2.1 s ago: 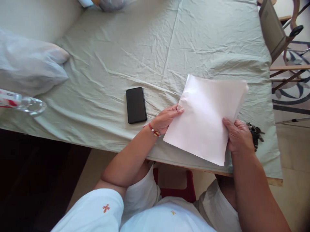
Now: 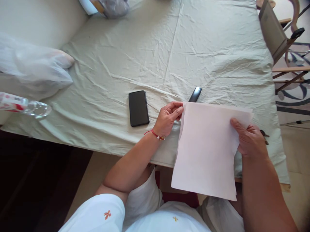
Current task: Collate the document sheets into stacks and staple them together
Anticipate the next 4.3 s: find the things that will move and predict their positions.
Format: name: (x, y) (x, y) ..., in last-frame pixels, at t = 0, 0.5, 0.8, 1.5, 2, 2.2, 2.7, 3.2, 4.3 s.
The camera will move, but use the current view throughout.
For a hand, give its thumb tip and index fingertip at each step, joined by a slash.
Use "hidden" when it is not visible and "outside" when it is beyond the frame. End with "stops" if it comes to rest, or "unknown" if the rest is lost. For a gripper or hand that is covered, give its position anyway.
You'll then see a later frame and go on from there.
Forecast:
stack of white document sheets: (209, 148) (209, 149) (208, 149) (206, 144) (207, 145) (206, 144) (207, 144) (205, 148) (204, 166)
left hand: (187, 108)/(184, 106) (186, 111)/(184, 110) (188, 111)/(184, 115) (182, 107)/(177, 110) (185, 109)/(179, 112) (183, 108)/(178, 112) (188, 109)/(180, 102) (191, 112)/(188, 122) (192, 116)/(190, 124)
right hand: (231, 119)/(229, 119) (229, 119)/(228, 119) (229, 118)/(227, 119) (241, 114)/(234, 115) (239, 116)/(238, 119) (243, 115)/(238, 119) (229, 118)/(231, 114) (223, 114)/(222, 106) (198, 113)/(191, 107)

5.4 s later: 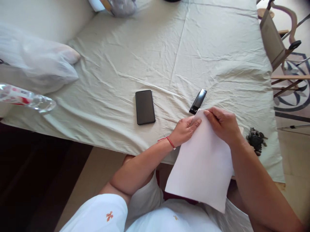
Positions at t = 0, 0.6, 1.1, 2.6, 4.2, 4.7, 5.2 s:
stack of white document sheets: (203, 160) (218, 153) (221, 150) (215, 132) stops
left hand: (204, 120)/(201, 126) (213, 140)/(202, 144) (212, 143)/(202, 145) (204, 133)/(197, 139) (205, 132)/(197, 138) (205, 133)/(200, 139) (206, 137)/(202, 142)
right hand: (205, 112)/(208, 119) (228, 103)/(227, 110) (229, 98)/(228, 106) (192, 164)/(200, 139) (195, 165)/(197, 167) stops

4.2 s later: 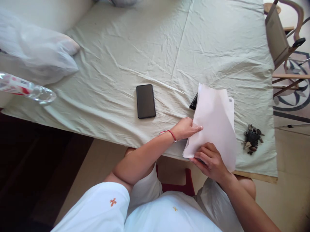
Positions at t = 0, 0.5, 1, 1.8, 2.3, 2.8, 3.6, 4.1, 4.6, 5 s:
stack of white document sheets: (213, 128) (213, 127) (213, 127) (214, 126) (222, 129) (222, 133) (219, 136) (229, 114) (236, 110) (209, 163)
left hand: (204, 128)/(196, 133) (204, 128)/(199, 134) (205, 132)/(201, 137) (204, 135)/(194, 139) (210, 145)/(204, 147) (203, 138)/(196, 143) (205, 119)/(206, 117) (199, 112)/(200, 107) (209, 130)/(207, 129) (200, 128)/(199, 132)
right hand: (193, 158)/(195, 160) (192, 158)/(194, 160) (194, 158)/(194, 158) (204, 151)/(203, 148) (233, 130)/(237, 126) (243, 128)/(239, 128) (248, 128)/(240, 131) (243, 113)/(238, 105) (259, 114)/(251, 116) (226, 149)/(221, 153)

